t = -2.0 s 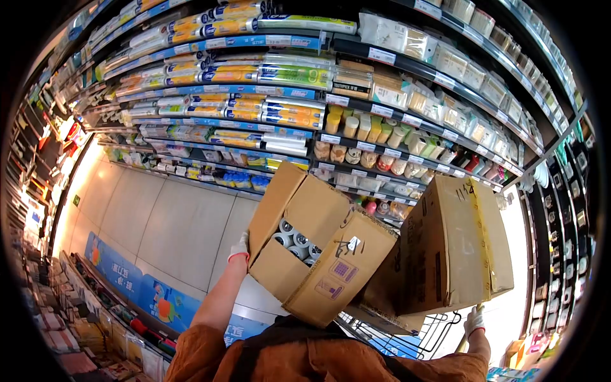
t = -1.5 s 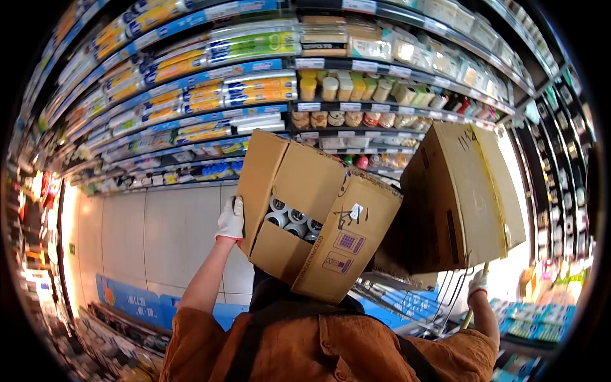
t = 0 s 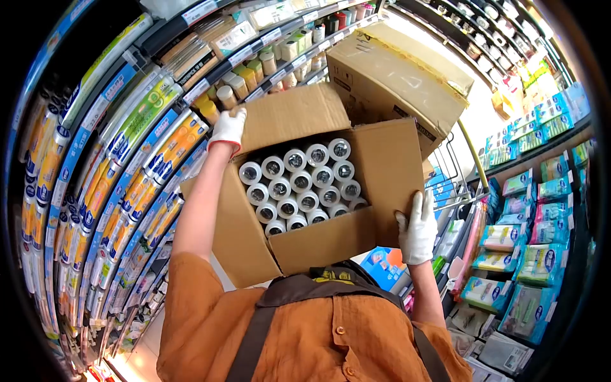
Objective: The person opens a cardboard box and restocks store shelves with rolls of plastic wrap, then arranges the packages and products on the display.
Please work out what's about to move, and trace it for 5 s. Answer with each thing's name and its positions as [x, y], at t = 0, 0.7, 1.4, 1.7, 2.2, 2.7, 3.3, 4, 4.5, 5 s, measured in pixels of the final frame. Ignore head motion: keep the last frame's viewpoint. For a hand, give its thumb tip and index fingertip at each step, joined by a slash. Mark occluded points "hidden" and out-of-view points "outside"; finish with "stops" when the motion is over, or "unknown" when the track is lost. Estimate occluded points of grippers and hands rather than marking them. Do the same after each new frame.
open cardboard box of rolls: [304, 191] [320, 165] [342, 132] [346, 126] [344, 110] stops
green-label plastic wrap roll: hidden hidden hidden hidden hidden [353, 99] [301, 78] [276, 114] [278, 117] [273, 120]
left hand: [245, 109]/[232, 114] [264, 91]/[250, 98] [282, 76]/[271, 59] [94, 61]/[92, 57] [85, 57]/[75, 46] [288, 97]/[287, 87] [280, 95]/[268, 80] [195, 124]/[213, 111] [199, 124]/[209, 116] [187, 128]/[204, 114]
right hand: [400, 216]/[419, 193] [417, 189]/[435, 171] [431, 153]/[445, 137] [430, 151]/[446, 135] [354, 101]/[350, 81] [345, 91]/[345, 88] [296, 118]/[293, 84] [342, 112]/[338, 100] [338, 116]/[336, 102] [336, 129]/[335, 108]

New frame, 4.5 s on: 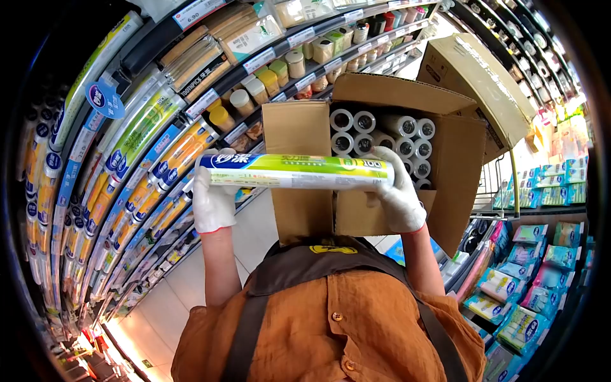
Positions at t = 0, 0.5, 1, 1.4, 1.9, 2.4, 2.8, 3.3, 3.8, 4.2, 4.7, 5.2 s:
green-label plastic wrap roll: [91, 74] [91, 74] [91, 74] [91, 74] [91, 74] [91, 74] [91, 74] [82, 84] [94, 77] [94, 75] [75, 60] outside
green-label plastic wrap roll: [296, 171] [289, 177] [285, 181] [284, 181] [278, 180] [280, 181] [271, 194] [348, 154] [343, 154] [342, 152] [342, 155] [348, 153]
left hand: [199, 168]/[212, 151] [184, 174]/[206, 148] [178, 185]/[189, 151] [178, 184]/[191, 150] [183, 179]/[194, 150] [184, 180]/[200, 151] [229, 161]/[228, 130] [57, 104]/[52, 97] [80, 107]/[67, 98] [79, 108]/[69, 96] [71, 88]/[54, 82] [95, 33]/[84, 5]
right hand: [371, 182]/[372, 151] [363, 198]/[369, 165] [356, 205]/[359, 164] [355, 206]/[361, 164] [357, 201]/[362, 162] [359, 199]/[363, 164] [330, 237]/[326, 202] [369, 205]/[376, 181] [367, 205]/[374, 181] [365, 205]/[372, 180] [365, 204]/[371, 178] [366, 206]/[376, 181]

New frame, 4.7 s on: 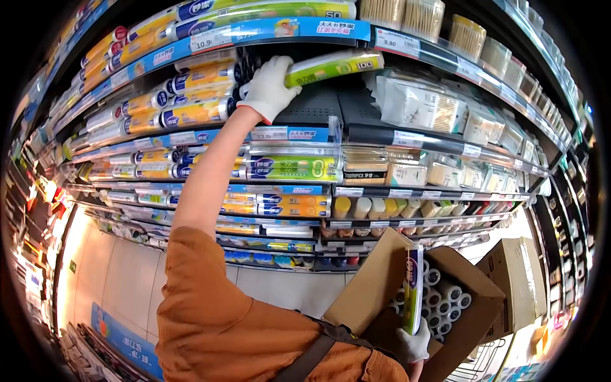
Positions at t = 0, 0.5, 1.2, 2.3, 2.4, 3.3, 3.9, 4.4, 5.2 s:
green-label plastic wrap roll: [315, 72] [391, 77] [451, 81] [445, 82] stops
green-label plastic wrap roll: [413, 289] [416, 290] [418, 290] [290, 88] [304, 75] [319, 57] [319, 57] hidden hidden
green-label plastic wrap roll: hidden hidden hidden hidden hidden [461, 280] [336, 105] [311, 64] [326, 59]
left hand: [297, 87]/[290, 63] [366, 92]/[376, 60] [446, 79]/[448, 67] [303, 98]/[309, 71] [312, 81]/[318, 63] [365, 87]/[363, 84] [311, 121]/[332, 91] [305, 72]/[316, 54] [395, 140]/[405, 126]
right hand: [400, 329]/[413, 315] [399, 330]/[413, 319] [401, 331]/[413, 320] [427, 280]/[437, 264] [427, 278]/[437, 261] [488, 318]/[502, 307] [433, 295]/[440, 289] [431, 300]/[437, 289] [473, 266]/[476, 265]

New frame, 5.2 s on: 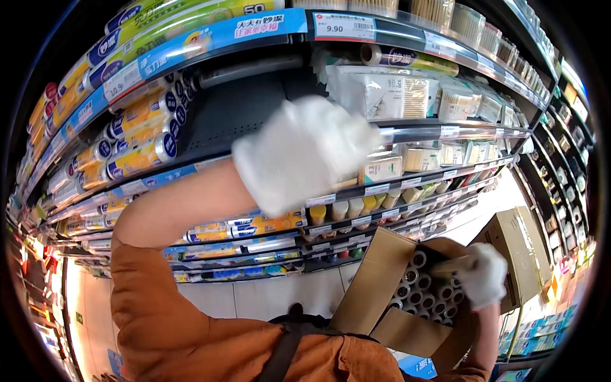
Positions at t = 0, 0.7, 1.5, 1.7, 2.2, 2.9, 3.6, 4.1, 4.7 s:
green-label plastic wrap roll: [456, 265] [236, 77] [259, 66] [258, 63] [238, 68] hidden hidden hidden hidden
green-label plastic wrap roll: hidden hidden hidden hidden [487, 224] [251, 74] [256, 71] [251, 74] [251, 74]
green-label plastic wrap roll: hidden hidden hidden hidden hidden hidden hidden [466, 262] [251, 100]
left hand: [358, 158]/[368, 136] [243, 81]/[257, 51] [250, 49]/[248, 40] [254, 46]/[253, 33] [436, 229]/[466, 189] [246, 85]/[256, 61] [248, 78]/[249, 67] [408, 194]/[428, 169] [242, 117]/[270, 74]
right hand: [468, 262]/[470, 261] [331, 153]/[342, 118] [415, 287]/[426, 272] [423, 279]/[428, 272] [557, 263]/[567, 225] [414, 281]/[428, 265] [446, 278]/[454, 267] [490, 266]/[504, 245] [411, 298]/[424, 286]

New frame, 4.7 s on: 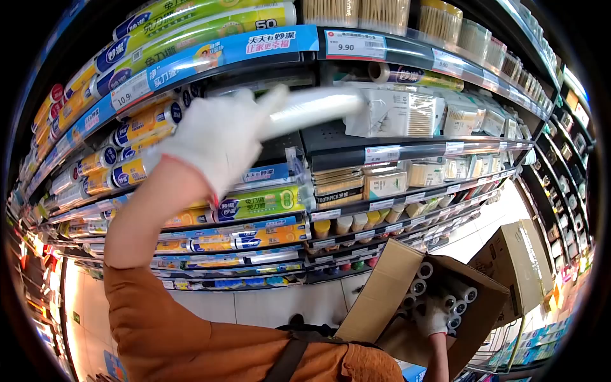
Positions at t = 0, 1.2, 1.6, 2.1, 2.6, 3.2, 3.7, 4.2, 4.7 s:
green-label plastic wrap roll: [263, 119] [260, 75] [260, 75] [260, 75] [260, 75] [260, 75] hidden hidden hidden
green-label plastic wrap roll: hidden [396, 222] [255, 94] [263, 89] [259, 98] stops
green-label plastic wrap roll: hidden hidden hidden hidden [463, 290] [319, 167] [257, 77] [249, 79] [249, 79]
green-label plastic wrap roll: hidden hidden hidden hidden hidden hidden hidden [473, 282] [328, 155]
left hand: [252, 134]/[280, 91] [432, 227]/[447, 205] [248, 113]/[264, 76] [263, 102]/[268, 78] [379, 158]/[393, 144] [340, 169]/[367, 146] [272, 81]/[275, 63] [372, 138]/[378, 121] [346, 167]/[366, 129]
right hand: [413, 312]/[426, 299] [521, 266]/[514, 238] [417, 307]/[429, 290] [429, 300]/[438, 286] [489, 298]/[497, 281] [434, 303]/[442, 286] [435, 298]/[451, 288] [508, 293]/[516, 277] [446, 273]/[443, 253]

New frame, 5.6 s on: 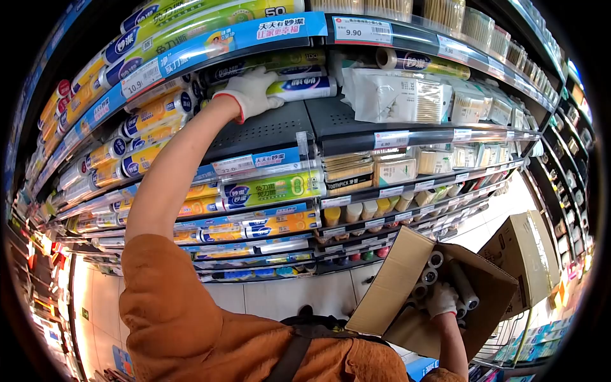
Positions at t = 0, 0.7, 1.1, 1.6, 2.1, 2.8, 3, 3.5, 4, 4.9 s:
white plastic wrap roll: hidden hidden [462, 309] [439, 296] [267, 90] [270, 99] stops
white plastic wrap roll: hidden hidden hidden hidden hidden hidden [460, 294] [449, 297] [271, 74] [268, 52]
left hand: [276, 102]/[274, 79] [301, 83]/[295, 65] [430, 288]/[444, 275] [456, 314]/[465, 309] [304, 107]/[305, 76] [334, 92]/[335, 66] [410, 195]/[430, 176] [467, 321]/[475, 305] [278, 90]/[297, 52] [274, 58]/[273, 36]
right hand: [423, 296]/[434, 288] [426, 297]/[431, 289] [484, 321]/[488, 304] [479, 361]/[487, 316] [445, 294]/[459, 281] [459, 295]/[466, 284] [471, 299]/[474, 292] [509, 358]/[512, 319] [447, 301]/[459, 293] [452, 294]/[454, 295]

